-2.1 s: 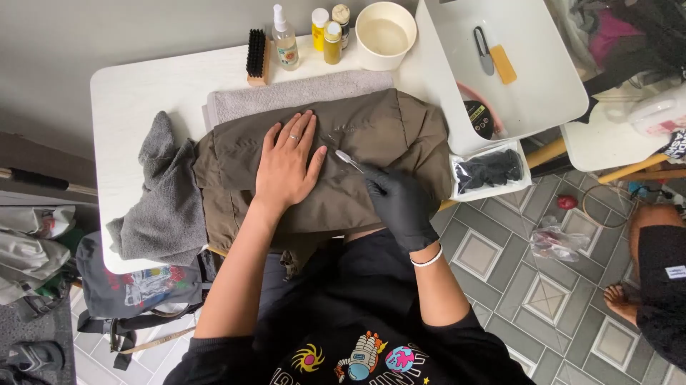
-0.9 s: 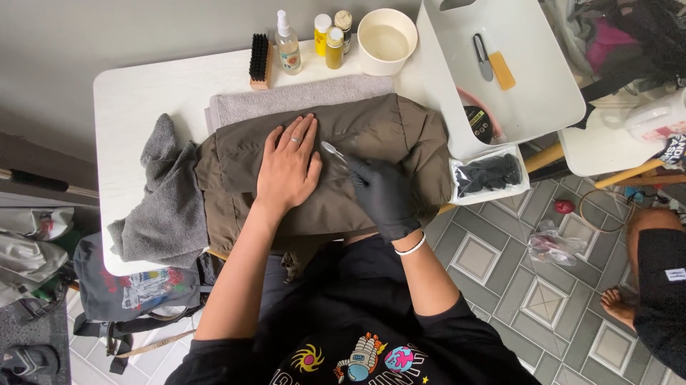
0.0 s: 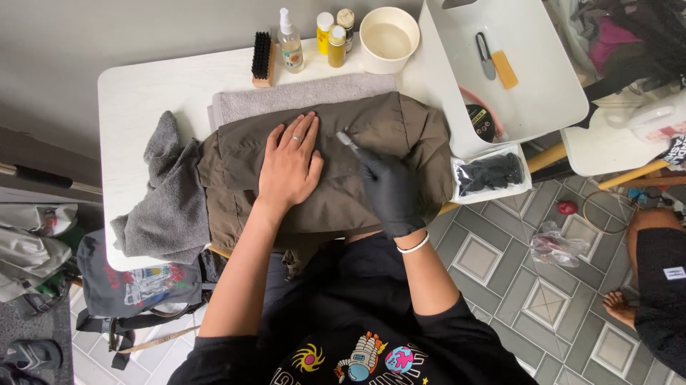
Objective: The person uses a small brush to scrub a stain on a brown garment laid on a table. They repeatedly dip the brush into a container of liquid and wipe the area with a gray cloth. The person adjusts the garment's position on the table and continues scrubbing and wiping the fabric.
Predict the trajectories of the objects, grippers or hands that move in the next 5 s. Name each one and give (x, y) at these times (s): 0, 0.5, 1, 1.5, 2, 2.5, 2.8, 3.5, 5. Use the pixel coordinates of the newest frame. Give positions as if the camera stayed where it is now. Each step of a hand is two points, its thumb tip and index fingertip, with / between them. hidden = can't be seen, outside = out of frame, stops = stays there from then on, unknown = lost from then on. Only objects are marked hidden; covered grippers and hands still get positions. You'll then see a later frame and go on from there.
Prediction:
small toothbrush: (355, 149) (342, 146) (355, 166) (375, 173) (379, 178) (383, 179) (375, 180) (374, 155) (376, 105)
left hand: (317, 154)/(317, 119) (315, 156)/(317, 118) (315, 155)/(316, 118) (316, 156)/(317, 118) (316, 155)/(317, 117) (318, 154)/(316, 117) (324, 152)/(317, 118) (350, 179)/(325, 120) (346, 170)/(317, 116)
right hand: (359, 159)/(357, 159) (351, 156)/(346, 156) (366, 178)/(360, 167) (382, 184)/(375, 175) (390, 194)/(386, 184) (394, 195)/(388, 182) (384, 192)/(378, 183) (383, 168)/(379, 153) (391, 127)/(386, 108)

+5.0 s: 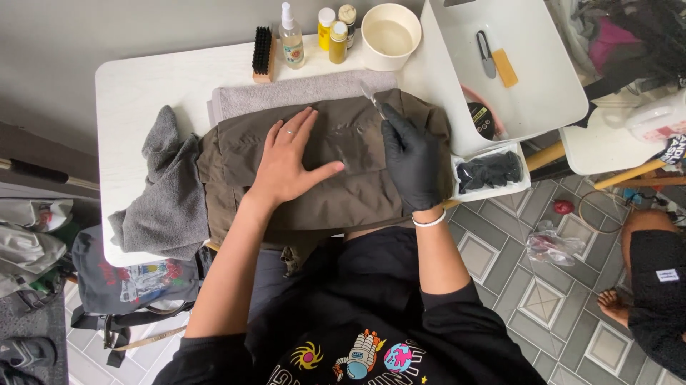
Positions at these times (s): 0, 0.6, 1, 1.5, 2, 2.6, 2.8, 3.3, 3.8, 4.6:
small toothbrush: (375, 103) (390, 93) (399, 93) (383, 95) (384, 93) (384, 93) (387, 92) (404, 86) (395, 43) (404, 49)
dark gray cloth: (165, 197) (157, 184) (296, 172) (265, 166) (287, 179) (238, 180) (235, 176) (243, 177) stops
left hand: (345, 168)/(316, 114) (124, 154)/(113, 151) (366, 154)/(373, 131) (298, 141)/(294, 122) (356, 178)/(367, 158) (277, 146)/(272, 127) (277, 152)/(267, 136) (341, 135)/(329, 103) (361, 150)/(337, 118) (362, 149)/(338, 120)
right hand: (390, 125)/(385, 106) (398, 116)/(395, 96) (402, 111)/(404, 89) (388, 115)/(392, 88) (386, 119)/(392, 92) (386, 119)/(392, 95) (386, 118)/(392, 93) (405, 113)/(412, 90) (407, 54)/(399, 54) (414, 61)/(409, 68)

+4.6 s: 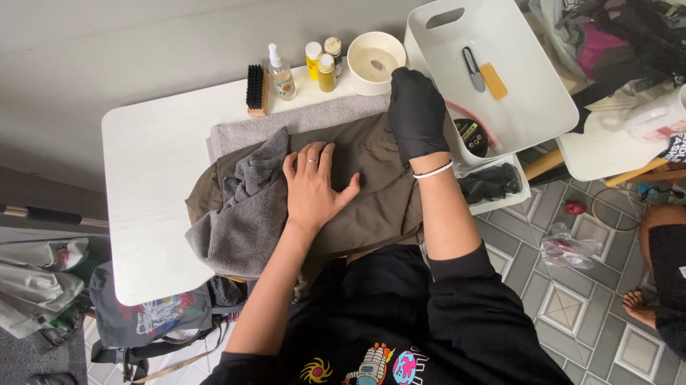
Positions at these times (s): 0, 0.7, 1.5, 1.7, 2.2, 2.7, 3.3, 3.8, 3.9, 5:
small toothbrush: (391, 75) (378, 172) (379, 162) (384, 159) (376, 154) (398, 157) (393, 165) (375, 173) (380, 172) (381, 188)
left hand: (357, 175)/(331, 148) (370, 188)/(348, 145) (369, 189)/(347, 146) (369, 189)/(346, 145) (368, 190)/(345, 146) (369, 190)/(345, 146) (368, 190)/(345, 145) (371, 192)/(344, 146) (371, 193)/(345, 145) (347, 177)/(347, 145)
right hand: (402, 85)/(398, 92) (387, 190)/(381, 173) (379, 178)/(383, 166) (387, 173)/(389, 157) (372, 169)/(379, 150) (404, 174)/(405, 156) (399, 181)/(395, 164) (384, 183)/(380, 165) (387, 188)/(384, 172) (390, 196)/(388, 195)

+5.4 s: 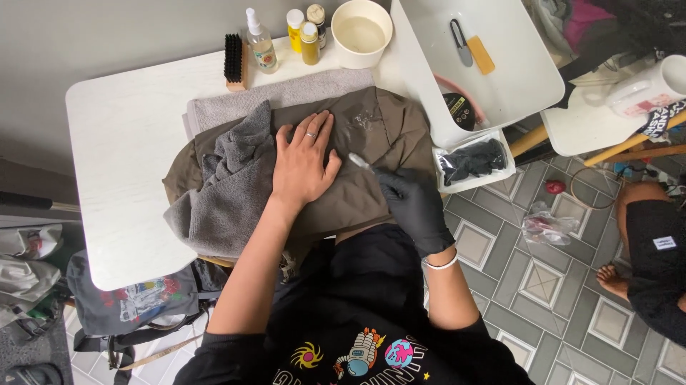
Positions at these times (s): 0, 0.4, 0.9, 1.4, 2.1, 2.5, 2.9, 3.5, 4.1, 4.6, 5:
small toothbrush: (370, 168) (375, 169) (377, 175) (389, 170) (384, 170) (367, 163) (378, 128) (361, 128) (377, 125) (375, 92) (399, 84)
dark gray cloth: (225, 188) (225, 188) (225, 188) (225, 188) (225, 188) (225, 188) (225, 188) (225, 188) (225, 188) (219, 191) (255, 153)
left hand: (332, 152)/(331, 117) (338, 150)/(331, 118) (338, 149)/(330, 116) (342, 151)/(330, 116) (341, 151)/(330, 117) (341, 151)/(330, 117) (340, 152)/(329, 116) (339, 151)/(329, 115) (338, 153)/(328, 116) (271, 150)/(250, 122) (300, 107)/(292, 85)
right hand: (379, 179)/(374, 168) (386, 185)/(381, 170) (389, 191)/(383, 177) (399, 191)/(396, 175) (392, 189)/(388, 174) (375, 175)/(372, 159) (388, 147)/(382, 127) (366, 143)/(360, 126) (387, 141)/(380, 123) (385, 110)/(379, 87) (403, 111)/(402, 85)

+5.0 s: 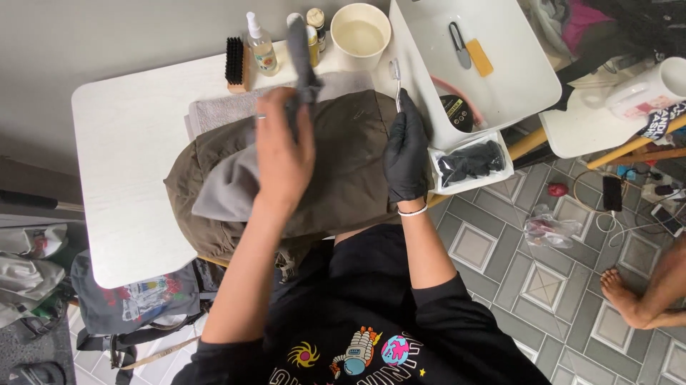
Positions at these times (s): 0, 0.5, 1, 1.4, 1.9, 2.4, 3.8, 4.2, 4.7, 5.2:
small toothbrush: (399, 90) (381, 100) (383, 101) (380, 101) (383, 101) (381, 102) (372, 35) (375, 60) (388, 132) (383, 152)
dark gray cloth: (255, 155) (284, 156) (283, 157) (261, 178) (284, 174) (252, 164) stops
left hand: (300, 111)/(293, 90) (354, 124)/(349, 111) (352, 135)/(353, 120) (323, 187)/(319, 181) (364, 167)/(365, 156) (286, 133)/(279, 131) (356, 156)/(332, 122) (357, 157)/(333, 122) (378, 150)/(359, 111) (374, 165)/(363, 109)
right hand: (402, 116)/(401, 91) (384, 116)/(385, 90) (383, 116)/(386, 96) (383, 118)/(384, 95) (378, 120)/(385, 98) (382, 116)/(385, 97) (381, 40)/(380, 43) (382, 64)/(379, 59) (399, 152)/(393, 136) (391, 175)/(387, 155)

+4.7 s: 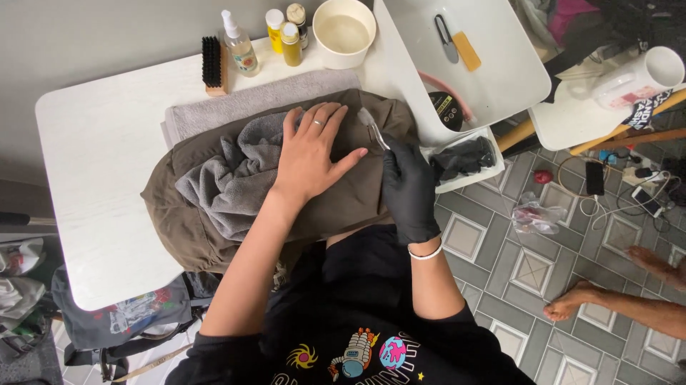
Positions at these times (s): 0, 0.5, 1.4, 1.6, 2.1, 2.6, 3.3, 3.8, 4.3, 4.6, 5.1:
small toothbrush: (376, 132) (372, 151) (376, 167) (373, 137) (358, 149) (371, 141) (375, 168) (371, 141) (361, 130) (358, 143) (362, 88)
left hand: (366, 151)/(344, 110) (363, 166)/(349, 108) (364, 167)/(340, 109) (363, 167)/(339, 109) (365, 170)/(339, 110) (365, 168)/(338, 108) (368, 178)/(337, 108) (367, 183)/(335, 109) (367, 184)/(330, 100) (369, 186)/(329, 101) (279, 153)/(268, 144)
right hand: (388, 152)/(381, 136) (381, 174)/(375, 154) (383, 193)/(380, 172) (377, 154)/(376, 133) (367, 168)/(360, 150) (379, 161)/(377, 142) (385, 191)/(381, 174) (373, 162)/(375, 139) (363, 151)/(369, 126) (368, 160)/(364, 140) (379, 113)/(366, 89)

